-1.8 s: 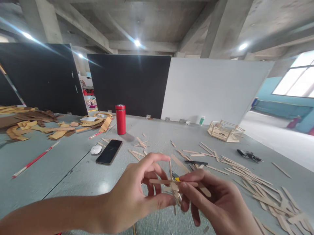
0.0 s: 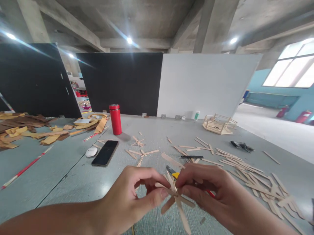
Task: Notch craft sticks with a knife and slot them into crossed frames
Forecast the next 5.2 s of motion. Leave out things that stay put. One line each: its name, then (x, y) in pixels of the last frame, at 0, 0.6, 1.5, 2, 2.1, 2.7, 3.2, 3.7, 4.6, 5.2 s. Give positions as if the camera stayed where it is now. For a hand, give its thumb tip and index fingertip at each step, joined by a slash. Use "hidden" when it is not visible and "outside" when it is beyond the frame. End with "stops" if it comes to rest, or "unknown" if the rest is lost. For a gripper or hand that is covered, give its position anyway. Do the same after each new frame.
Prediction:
three-stick crossed frame: (175, 194) (168, 180) (169, 180) (170, 186) (170, 185) (170, 183) (167, 179) (166, 178) (169, 162) (170, 163)
notched craft stick: hidden hidden hidden hidden hidden hidden hidden hidden (132, 187) (139, 186)
left hand: (168, 190)/(170, 187) (165, 174)/(165, 181) (179, 207)/(169, 178) (172, 193)/(166, 169) (171, 192)/(167, 171) (163, 183)/(170, 179) (161, 175)/(161, 165) (166, 181)/(165, 170) (137, 169)/(136, 170) (136, 194)/(137, 186)
right hand: (178, 184)/(178, 195) (176, 175)/(169, 160) (172, 177)/(171, 174) (171, 179)/(172, 183) (172, 180)/(171, 180) (175, 178)/(174, 180) (172, 176)/(171, 183) (169, 176)/(174, 187) (172, 162)/(174, 171) (172, 160)/(174, 170)

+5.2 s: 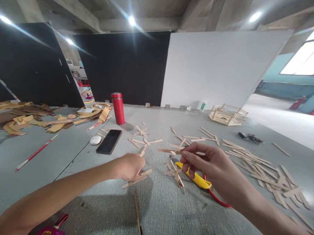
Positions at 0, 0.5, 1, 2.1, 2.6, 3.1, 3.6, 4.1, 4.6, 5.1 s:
three-stick crossed frame: (177, 153) (180, 154) (183, 162) (185, 159) (186, 159) (183, 164) (181, 170) (180, 173) (177, 176) (181, 176)
notched craft stick: (144, 174) (153, 169) (173, 219) (161, 206) (175, 197) (180, 202) (184, 207) (183, 204) (179, 203) (181, 203)
left hand: (141, 181)/(141, 173) (144, 174)/(142, 179) (155, 208)/(147, 220) (165, 214)/(177, 227) (173, 189)/(165, 190) (176, 199)/(168, 198) (187, 205)/(181, 207) (192, 205)/(192, 210) (189, 204)/(181, 203) (187, 198)/(177, 202)
right hand: (179, 150)/(181, 160) (184, 152)/(185, 161) (194, 159)/(195, 173) (193, 157)/(199, 171) (197, 153)/(200, 170) (193, 160)/(195, 175) (191, 164)/(193, 178) (188, 165)/(189, 176) (179, 170)/(174, 181) (186, 172)/(182, 184)

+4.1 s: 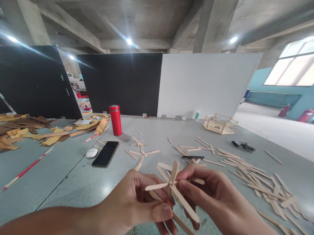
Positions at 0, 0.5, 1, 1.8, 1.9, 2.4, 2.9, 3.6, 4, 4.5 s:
three-stick crossed frame: (171, 185) (169, 187) (172, 188) (169, 183) (168, 179) (163, 169) (157, 159) (158, 169) (155, 163) hidden
notched craft stick: (173, 215) (171, 214) (172, 214) (176, 213) (180, 212) (175, 189) (165, 172) (160, 167) (161, 162) (174, 186)
left hand: (181, 215)/(183, 221) (179, 215)/(173, 216) (177, 209)/(169, 214) (174, 200)/(170, 208) (173, 194)/(169, 203) (165, 175)/(165, 189) (160, 164)/(160, 172) (153, 163)/(154, 162) (157, 158)/(156, 161) (167, 177)/(168, 184)
right hand: (178, 176)/(180, 188) (170, 182)/(167, 193) (176, 183)/(174, 196) (178, 168)/(170, 181) (180, 170)/(178, 185) (185, 177)/(187, 185) (186, 173)/(192, 181) (181, 178)/(185, 190) (145, 221)/(137, 215) (171, 201)/(167, 197)

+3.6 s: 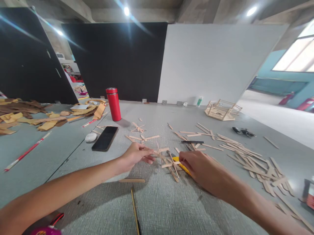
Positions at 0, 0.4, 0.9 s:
notched craft stick: (161, 151) (163, 146) (179, 169)
left hand: (155, 147)/(156, 146) (159, 141)/(159, 145) (172, 160)/(172, 167)
right hand: (182, 161)/(186, 172) (146, 198)/(139, 192) (172, 182)/(169, 178)

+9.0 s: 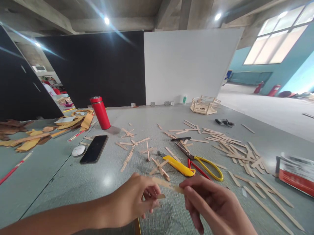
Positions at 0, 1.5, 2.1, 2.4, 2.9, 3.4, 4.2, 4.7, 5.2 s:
notched craft stick: (155, 198) (138, 154) (135, 157) (139, 156) (145, 183) (138, 171) (127, 151) (140, 183) (141, 183)
notched craft stick: (168, 185) (148, 193) stops
notched craft stick: hidden hidden hidden (163, 151) (167, 188) (170, 190) stops
crossed craft stick frame: (159, 168) (159, 168) (159, 168) (159, 168) (159, 168) (157, 148) (158, 167) (169, 173) (169, 173)
left hand: (157, 203)/(160, 202) (150, 164)/(150, 167) (149, 166)/(145, 177) (148, 167)/(151, 176) (139, 188)/(142, 192) (134, 168)/(143, 158) (135, 167)/(132, 177) (138, 173)/(141, 178) (132, 131)/(132, 127)
right hand: (184, 183)/(181, 190) (163, 154)/(165, 159) (172, 173)/(175, 179) (172, 152)/(177, 156) (182, 181)/(181, 185) (163, 148)/(161, 150) (161, 161)/(159, 165) (173, 164)/(174, 173) (172, 162)/(176, 169)

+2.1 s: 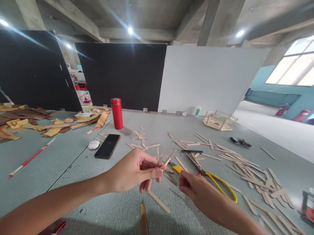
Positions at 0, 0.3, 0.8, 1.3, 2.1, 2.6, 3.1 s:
notched craft stick: (167, 162) (168, 162) (160, 188) (155, 175) (148, 154) (154, 187) (156, 187)
notched craft stick: hidden (186, 161) (181, 198) (184, 201) stops
crossed craft stick frame: (167, 174) (167, 174) (167, 174) (173, 157) (174, 176) (180, 184) (180, 184)
left hand: (169, 173)/(163, 182) (168, 174)/(168, 183) (150, 193)/(152, 197) (147, 172)/(156, 164) (150, 171)/(145, 181) (149, 178)/(152, 183) (145, 136)/(145, 132)
right hand: (183, 185)/(186, 192) (189, 163)/(192, 169) (193, 196)/(192, 198) (177, 158)/(174, 159) (176, 170)/(173, 174) (184, 176)/(185, 185) (184, 174)/(187, 182)

